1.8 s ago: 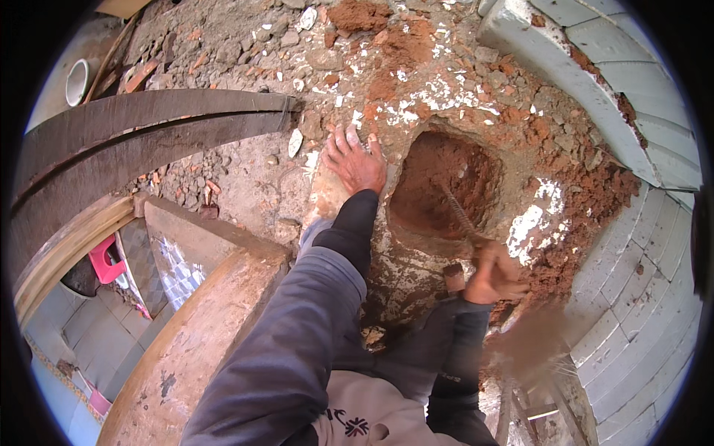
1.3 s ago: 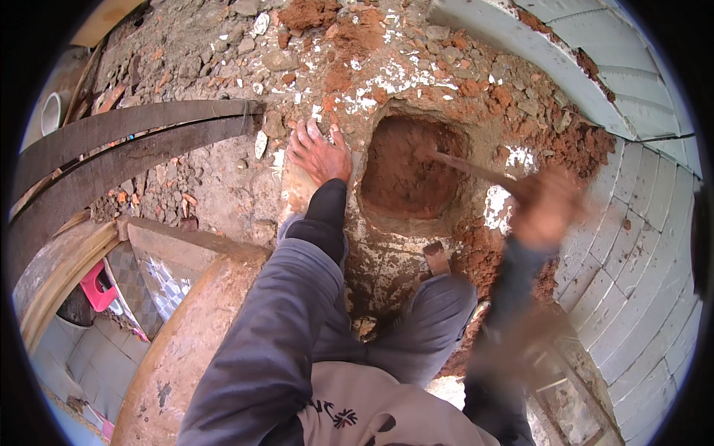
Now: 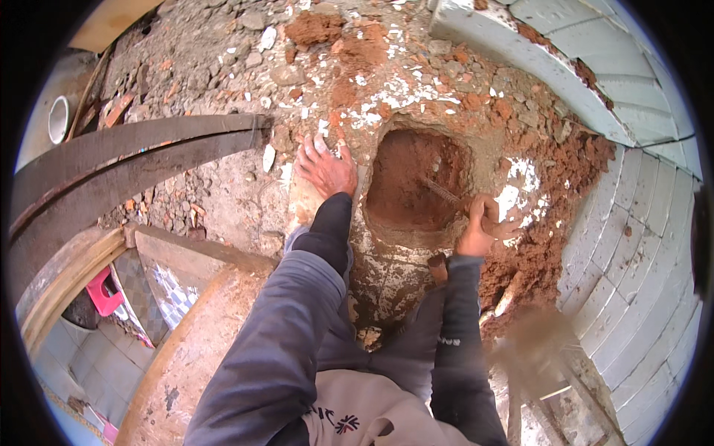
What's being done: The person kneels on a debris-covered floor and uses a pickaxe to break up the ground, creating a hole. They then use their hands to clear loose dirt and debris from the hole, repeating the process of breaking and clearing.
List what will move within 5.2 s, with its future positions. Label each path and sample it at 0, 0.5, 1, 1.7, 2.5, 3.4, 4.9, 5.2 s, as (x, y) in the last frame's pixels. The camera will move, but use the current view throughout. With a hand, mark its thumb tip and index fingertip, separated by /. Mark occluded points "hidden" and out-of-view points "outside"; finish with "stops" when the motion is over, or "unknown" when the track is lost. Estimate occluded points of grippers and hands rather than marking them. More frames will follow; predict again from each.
rusty steel crowbar: (454, 200) (471, 214) (442, 208) (448, 196) (461, 182) (458, 196) (492, 219) (454, 181)
left hand: (341, 141)/(316, 133) (350, 143)/(322, 135) (459, 222)/(448, 218) (468, 219)/(459, 220) (483, 196)/(468, 193) (472, 218)/(466, 216) (520, 230)/(504, 242) (472, 200)/(462, 193)
right hand: (477, 202)/(485, 195) (492, 240)/(502, 227) (458, 248)/(464, 245) (463, 243)/(473, 244) (488, 216)/(487, 219) (476, 244)/(475, 241) (560, 294)/(557, 305) (491, 213)/(483, 227)

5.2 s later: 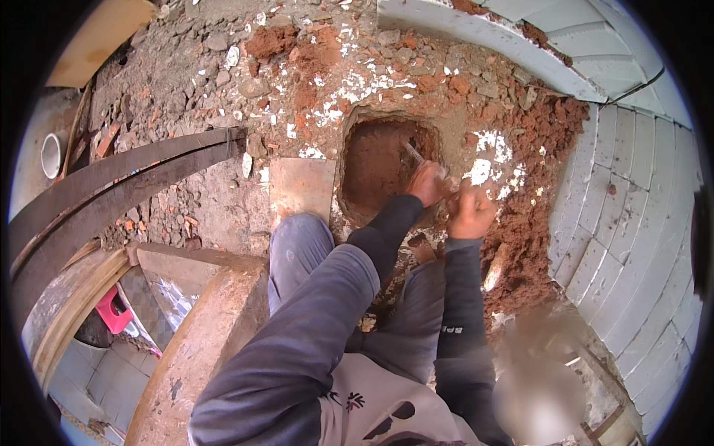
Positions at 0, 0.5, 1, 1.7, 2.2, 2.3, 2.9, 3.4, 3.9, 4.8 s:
rusty steel crowbar: (426, 167) (435, 182) (412, 188) (426, 163) (432, 176) (428, 154) (425, 227) (427, 198) (423, 233) (434, 225)
left hand: (449, 185)/(439, 179) (467, 198)/(456, 208) (435, 216)/(428, 216) (443, 195)/(437, 186) (456, 199)/(445, 206) (449, 177)/(438, 180) (451, 253)/(441, 253) (448, 215)/(443, 204) (450, 262)/(439, 263) (457, 261)/(453, 253)
right hand: (462, 193)/(455, 208) (482, 238)/(482, 250) (440, 249)/(434, 264) (445, 187)/(440, 203) (458, 239)/(458, 258) (454, 182)/(449, 205) (478, 297)/(466, 317) (462, 213)/(468, 207) (447, 308)/(451, 301) (487, 282)/(473, 296)

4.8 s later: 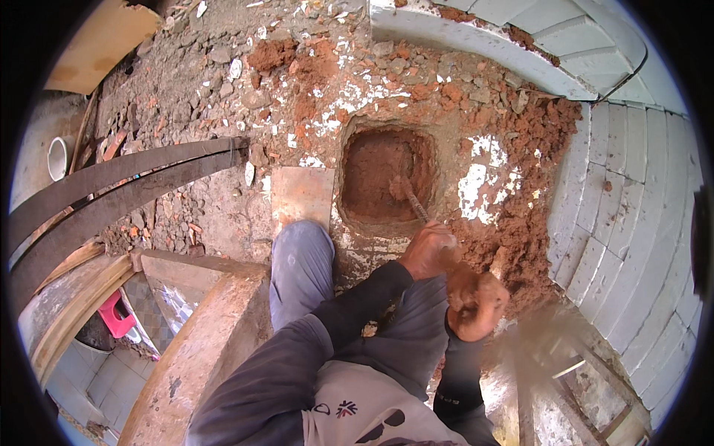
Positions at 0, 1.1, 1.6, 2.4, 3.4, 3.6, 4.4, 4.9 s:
rusty steel crowbar: (430, 224) (425, 173) (431, 188) (421, 219) (400, 210) (413, 228) (405, 223) (402, 206)
left hand: (455, 260)/(451, 253) (437, 197)/(433, 193) (445, 218)/(438, 211) (433, 246)/(424, 245) (427, 219)/(427, 211) (437, 256)/(432, 249) (434, 236)/(432, 225) (428, 221)/(424, 222)
right hand: (483, 276)/(470, 291) (448, 205)/(449, 207) (453, 231)/(448, 235) (437, 264)/(425, 268) (405, 207)/(404, 206) (456, 262)/(441, 274) (440, 224)/(430, 235) (433, 205)/(426, 214)

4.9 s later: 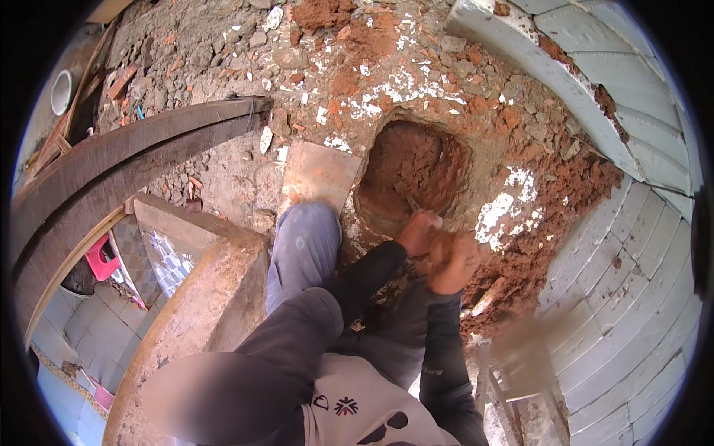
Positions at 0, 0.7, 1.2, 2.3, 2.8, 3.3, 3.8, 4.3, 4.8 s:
rusty steel crowbar: (419, 215) (467, 182) (414, 230) (416, 248) (441, 241) (444, 230) (451, 239) (462, 229) (463, 225)
left hand: (438, 232)/(434, 230) (486, 193)/(492, 194) (439, 259)/(432, 251) (446, 277)/(444, 269) (458, 262)/(459, 244) (464, 258)/(469, 247) (470, 271)/(477, 259) (486, 261)/(488, 254) (488, 257)/(490, 252)
right hand: (455, 236)/(445, 240) (547, 160)/(532, 163) (421, 283)/(422, 273) (463, 308)/(449, 319) (468, 267)/(460, 271) (482, 261)/(471, 271) (497, 280)/(484, 293) (515, 273)/(499, 286) (520, 268)/(506, 286)

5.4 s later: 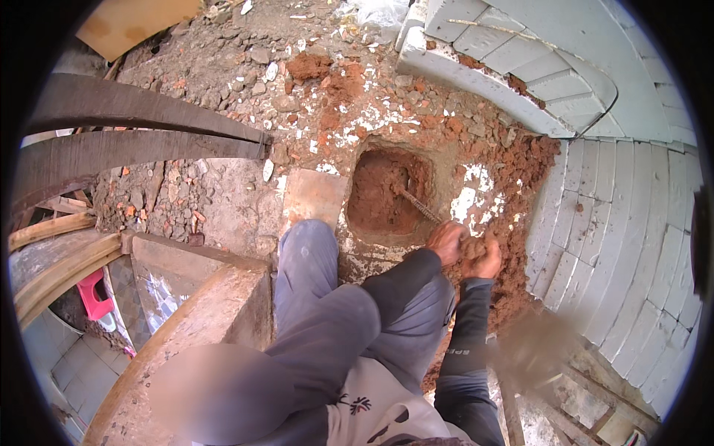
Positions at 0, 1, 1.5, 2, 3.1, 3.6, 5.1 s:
rusty steel crowbar: (436, 220) (441, 227) (442, 223) (441, 226) (441, 227) (434, 230) (462, 231)
left hand: (464, 238)/(462, 235) (470, 247)/(470, 240) (470, 235)/(470, 230) (466, 239)/(466, 235) (467, 247)/(463, 241) (461, 250)/(458, 244) (485, 272)/(490, 261)
right hand: (489, 231)/(483, 241) (495, 230)/(489, 248) (500, 217)/(493, 231) (501, 226)/(495, 237) (498, 236)/(491, 245) (485, 246)/(477, 254) (529, 267)/(510, 285)

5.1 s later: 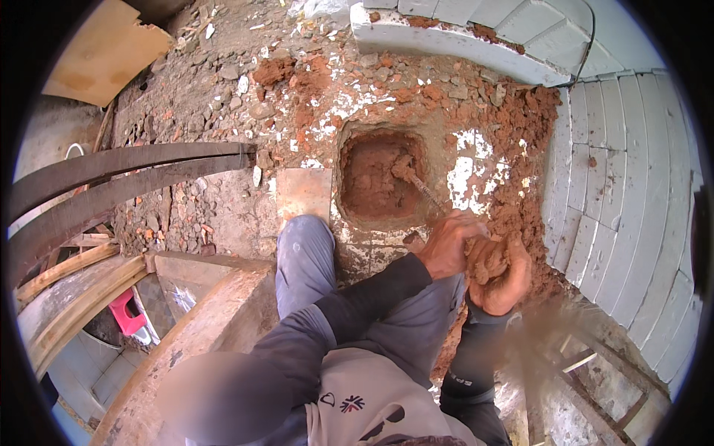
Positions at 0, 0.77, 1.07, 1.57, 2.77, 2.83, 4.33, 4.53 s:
rusty steel crowbar: (441, 207) (434, 194) (433, 180) (410, 179) (144, 321) (151, 277) (161, 286) (160, 287)
left hand: (481, 250)/(484, 238) (456, 213)/(451, 206) (445, 182)/(441, 170) (435, 196)/(435, 191) (41, 302)/(68, 317) (57, 245)/(71, 257) (68, 265)/(88, 281) (64, 268)/(84, 283)
right hand: (521, 240)/(499, 264) (470, 189)/(460, 201) (452, 156)/(445, 170) (436, 165)/(432, 180) (489, 297)/(489, 289) (485, 302)/(484, 295) (430, 315)/(434, 314) (440, 309)/(444, 308)

